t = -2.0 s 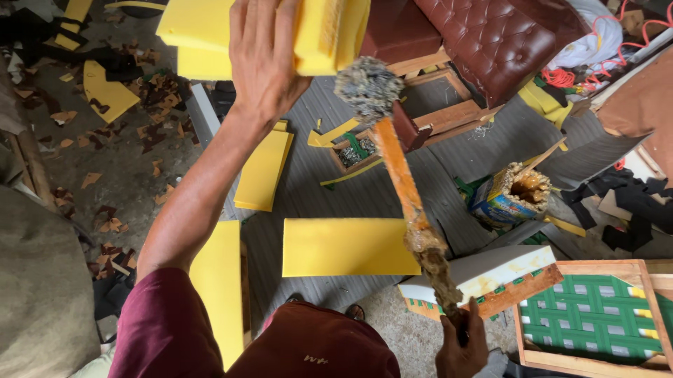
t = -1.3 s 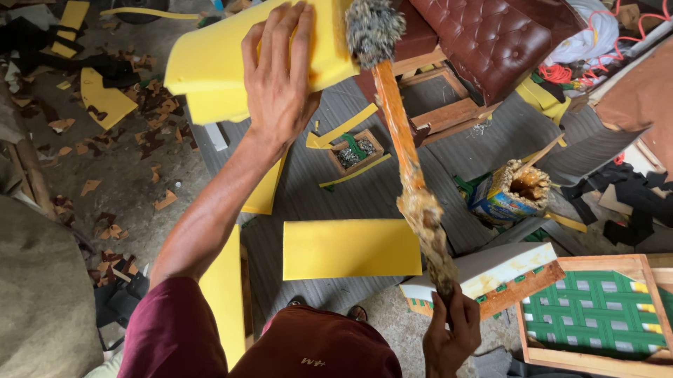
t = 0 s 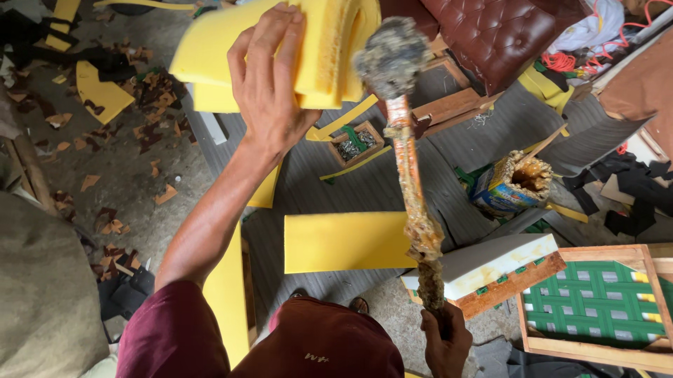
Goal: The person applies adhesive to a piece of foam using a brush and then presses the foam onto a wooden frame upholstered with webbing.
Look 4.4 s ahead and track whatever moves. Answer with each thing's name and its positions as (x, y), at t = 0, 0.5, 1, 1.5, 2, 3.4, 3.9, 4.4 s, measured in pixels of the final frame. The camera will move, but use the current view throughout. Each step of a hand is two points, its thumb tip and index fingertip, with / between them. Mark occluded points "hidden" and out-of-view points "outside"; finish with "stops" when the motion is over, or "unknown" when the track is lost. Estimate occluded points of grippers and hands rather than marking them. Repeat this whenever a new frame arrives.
yellow foam sheet: (279, 53) (285, 81) (335, 99) (328, 89) (273, 71) (276, 70) (289, 85) (294, 91)
long glue-crusted brush: (414, 184) (429, 168) (451, 175) (514, 184) (442, 180) (450, 187) (451, 183) (445, 184)
left hand: (332, 70)/(296, 23) (333, 99)/(331, 74) (370, 122)/(338, 83) (362, 117)/(303, 68) (314, 83)/(296, 59) (332, 98)/(281, 46) (338, 109)/(300, 66) (337, 115)/(298, 63)
right hand: (425, 314)/(434, 304) (430, 299)/(437, 292) (438, 308)/(447, 301) (448, 321)/(453, 309) (456, 319)/(469, 307) (475, 319)/(487, 311) (482, 316)/(493, 308) (495, 318)/(513, 309)

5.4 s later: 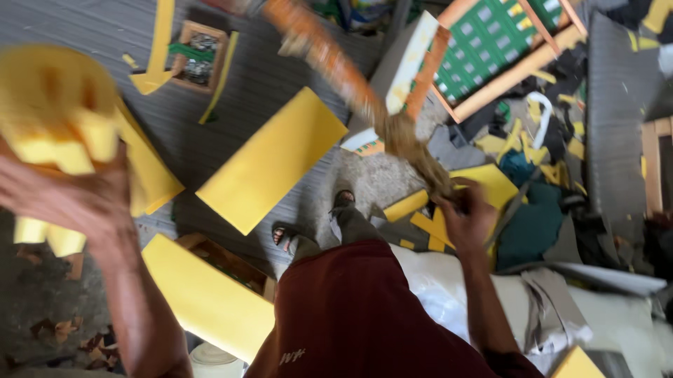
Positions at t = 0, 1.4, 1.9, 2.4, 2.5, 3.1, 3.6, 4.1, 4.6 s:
yellow foam sheet: (55, 126) (445, 52) (427, 55) (440, 92) (446, 82) (441, 37) (453, 70) (459, 79) (469, 76)
long glue-crusted brush: (352, 89) (572, 16) outside hidden hidden hidden hidden hidden hidden
left hand: (123, 140)/(41, 127) (460, 47)/(428, 34) (427, 47)/(403, 56) (445, 85)/(424, 105) (450, 70)/(426, 96) (446, 27)/(417, 45) (457, 59)/(431, 79) (464, 68)/(438, 91) (475, 63)/(445, 89)
right hand: (438, 197)/(448, 191) (578, 105)/(570, 111) outside outside outside outside outside outside/(553, 1) (543, 12)/(536, 18)

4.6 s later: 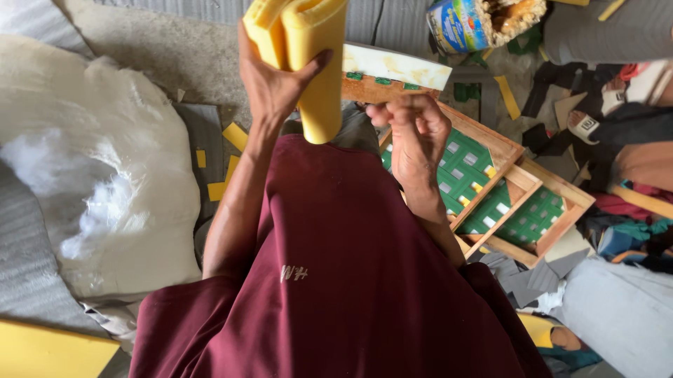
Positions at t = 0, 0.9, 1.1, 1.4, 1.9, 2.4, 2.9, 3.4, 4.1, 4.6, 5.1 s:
yellow foam sheet: (305, 53) (342, 68) (347, 65) (390, 56) (410, 68) (420, 17) (369, 88) (366, 89) (370, 87) (375, 80) (374, 80)
left hand: (326, 53)/(269, 12) (357, 59)/(318, 22) (365, 60)/(319, 21) (358, 76)/(324, 18) (355, 78)/(354, 34) (283, 6)/outside (267, 56)/(259, 58) (290, 83)/(283, 79) (295, 84)/(292, 81) (306, 71)/(304, 69) (308, 68)/(304, 66)
right hand: (403, 107)/(396, 105) (413, 118)/(392, 109) (397, 118)/(402, 98) (381, 113)/(497, 72) (451, 69)/(548, 42) (517, 111)/(568, 76) (474, 112)/(478, 101) (452, 108)/(458, 104) (451, 103)/(453, 104) stops

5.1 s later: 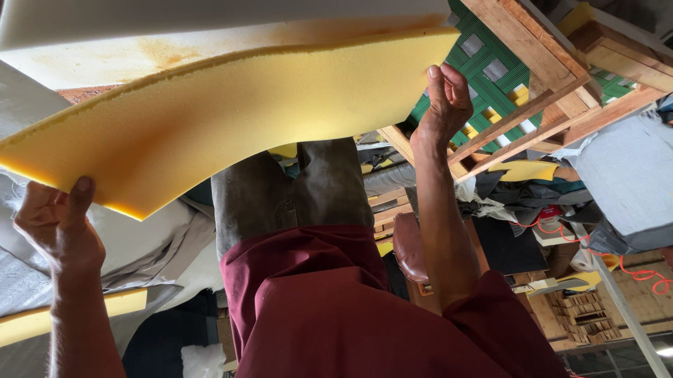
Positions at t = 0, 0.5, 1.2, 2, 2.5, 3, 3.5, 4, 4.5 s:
yellow foam sheet: (252, 109) (251, 105) (251, 101) (244, 119) (246, 90) (253, 86) (257, 82) (261, 75) (264, 79)
left hand: (88, 180)/(79, 172) (88, 173)/(82, 172) (89, 170)/(79, 165) (76, 189)/(56, 168) (70, 132)/(67, 130) (72, 118)/(68, 112) (71, 113)/(65, 104) (77, 108)/(66, 101) (235, 103)/(207, 79)
right hand: (434, 71)/(437, 70) (434, 68)/(437, 67) (431, 66)/(434, 66) (432, 58)/(435, 59) (430, 58)/(432, 61) (434, 57)/(438, 63) (432, 58)/(432, 63) (431, 56)/(435, 62) (425, 58)/(450, 54)

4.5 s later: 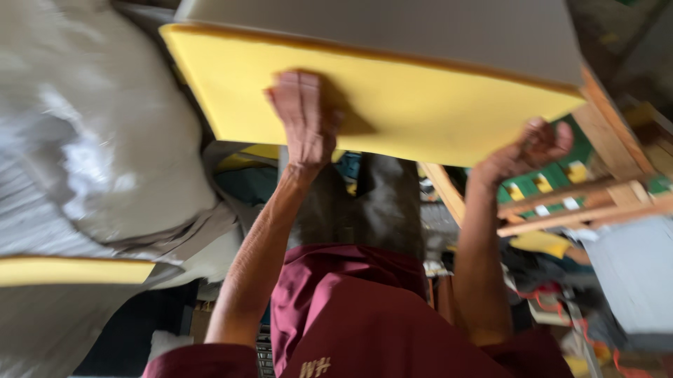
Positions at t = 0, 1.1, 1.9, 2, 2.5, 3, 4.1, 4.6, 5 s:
yellow foam sheet: (373, 100) (361, 98) (358, 95) (360, 92) (388, 88) (376, 94) (304, 92) (326, 95) (318, 98)
left hand: (336, 114)/(320, 87) (423, 140)/(453, 110) (439, 136)/(487, 108) (440, 138)/(488, 108) (348, 126)/(373, 102) (302, 114)/(324, 89) (189, 62)/(153, 31) (189, 72)/(187, 73) (189, 111)/(184, 111)
right hand: (534, 120)/(554, 121) (489, 114)/(521, 102) (479, 116)/(521, 94) (480, 114)/(523, 90) (493, 109)/(542, 84) (358, 84)/(406, 67) (273, 83)/(305, 51) (276, 85)/(309, 56) (275, 90)/(306, 59)

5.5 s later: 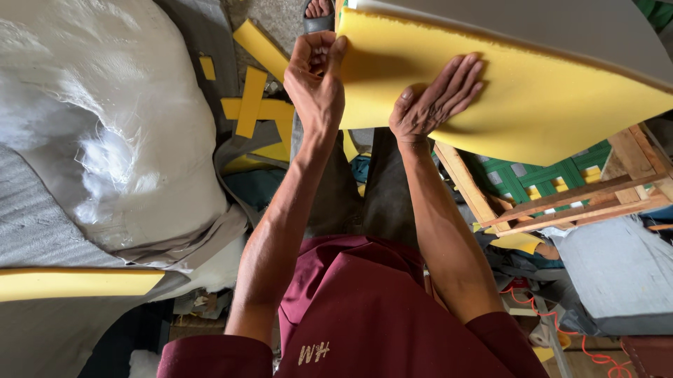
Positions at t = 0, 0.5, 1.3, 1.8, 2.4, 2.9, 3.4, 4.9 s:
yellow foam sheet: (489, 89) (490, 83) (494, 88) (503, 84) (485, 90) (521, 95) (541, 82) (492, 92)
left hand: (340, 42)/(338, 46) (366, 43)/(350, 19) (396, 77)/(416, 34) (420, 81)/(443, 47) (479, 105)/(498, 78) (563, 134)/(614, 111) (545, 134)/(603, 106) (367, 41)/(338, 8)
right hand: (414, 90)/(462, 59) (414, 82)/(465, 55) (422, 78)/(471, 48) (425, 80)/(470, 45) (598, 122)/(652, 109) (597, 117)/(645, 103) (616, 113)/(655, 92) (477, 84)/(535, 70)

